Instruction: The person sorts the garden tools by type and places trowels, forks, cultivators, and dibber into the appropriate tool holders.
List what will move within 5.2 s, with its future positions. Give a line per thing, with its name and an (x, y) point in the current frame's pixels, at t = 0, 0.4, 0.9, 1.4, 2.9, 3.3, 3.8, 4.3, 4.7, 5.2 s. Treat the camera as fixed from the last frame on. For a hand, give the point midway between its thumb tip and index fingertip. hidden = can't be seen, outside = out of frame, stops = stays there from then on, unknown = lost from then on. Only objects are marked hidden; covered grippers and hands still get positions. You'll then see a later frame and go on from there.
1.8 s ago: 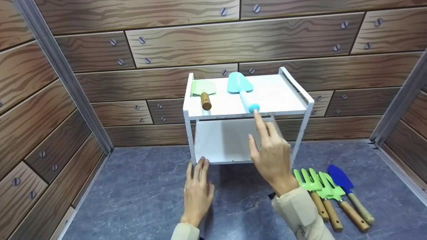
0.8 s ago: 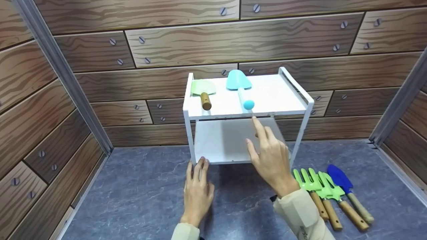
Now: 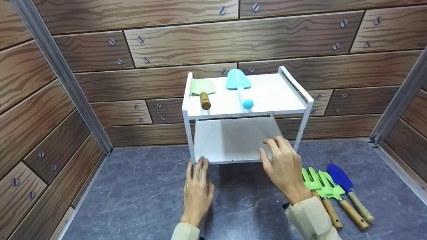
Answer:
right hand: (266, 149) (273, 153) (280, 159) (291, 165) (321, 180) (325, 183) (332, 187) (337, 192) (343, 194) (350, 197)

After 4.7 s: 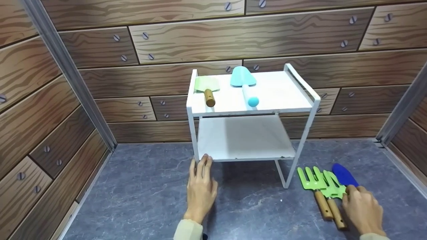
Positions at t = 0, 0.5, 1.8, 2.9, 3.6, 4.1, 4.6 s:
dark blue trowel with pale wooden handle: (352, 183) (352, 183) (356, 185) (338, 176) (333, 173) (333, 170) (333, 167)
right hand: (348, 195) (356, 197) (369, 203) (354, 190) (350, 187) (347, 184) (344, 181)

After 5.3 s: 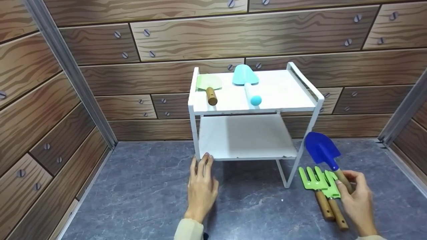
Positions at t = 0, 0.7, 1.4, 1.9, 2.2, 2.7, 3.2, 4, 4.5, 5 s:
dark blue trowel with pale wooden handle: (333, 165) (325, 155) (319, 149) (316, 147) (315, 147) (316, 146) (310, 143) (312, 132) (316, 126) (310, 118)
right hand: (342, 177) (335, 170) (329, 164) (326, 162) (324, 162) (325, 161) (320, 159) (336, 152) (345, 149) (348, 147)

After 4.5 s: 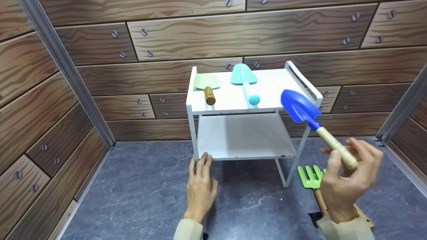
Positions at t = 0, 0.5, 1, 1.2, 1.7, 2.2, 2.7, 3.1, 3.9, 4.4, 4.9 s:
dark blue trowel with pale wooden handle: (314, 125) (309, 117) (297, 108) (297, 107) (292, 99) (286, 91) (282, 86) stops
right hand: (343, 148) (346, 146) (328, 139) (328, 137) (320, 126) (311, 121) (303, 119) (301, 122) (319, 173) (321, 184) (321, 192)

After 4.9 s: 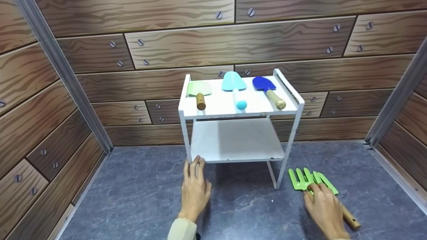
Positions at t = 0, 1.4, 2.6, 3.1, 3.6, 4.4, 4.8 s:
green four-tined hand fork with wooden handle: (306, 189) (305, 190) (302, 192) (304, 192) (305, 192) (305, 190) (293, 188)
right hand: (310, 192) (312, 205) (309, 206) unknown

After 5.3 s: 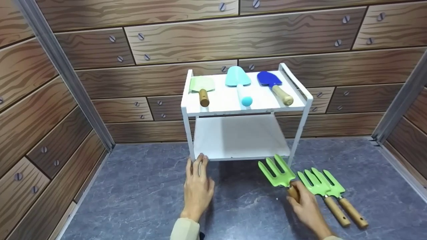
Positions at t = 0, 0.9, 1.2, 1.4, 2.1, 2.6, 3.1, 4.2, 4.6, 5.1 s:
green four-tined hand fork with wooden handle: (287, 186) (258, 177) (249, 173) (246, 170) (233, 155) (218, 147) (210, 142) (209, 135) stops
right hand: (292, 192) (265, 182) (258, 178) (256, 175) (250, 171) (230, 168) (221, 162) (214, 154) (222, 158) (238, 166)

